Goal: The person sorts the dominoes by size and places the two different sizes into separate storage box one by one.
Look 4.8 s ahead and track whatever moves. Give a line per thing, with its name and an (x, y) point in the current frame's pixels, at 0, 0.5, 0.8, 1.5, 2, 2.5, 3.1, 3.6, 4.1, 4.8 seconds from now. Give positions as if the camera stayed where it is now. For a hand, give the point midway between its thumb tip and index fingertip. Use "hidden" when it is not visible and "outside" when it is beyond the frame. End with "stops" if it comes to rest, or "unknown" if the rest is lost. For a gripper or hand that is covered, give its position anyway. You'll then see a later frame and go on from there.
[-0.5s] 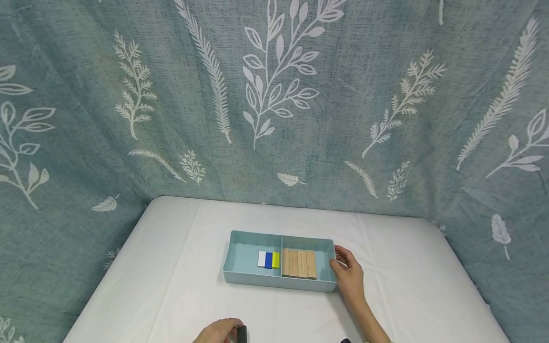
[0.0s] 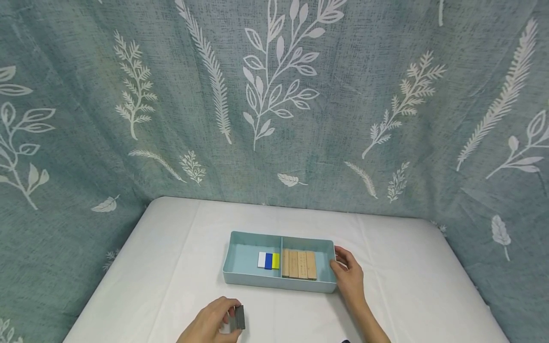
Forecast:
small black domino: (238, 318) (239, 292) (240, 279) (245, 263) (249, 256) (250, 256) (254, 258) stops
left hand: (249, 314) (247, 290) (249, 278) (253, 262) (257, 255) (258, 254) (262, 255) stops

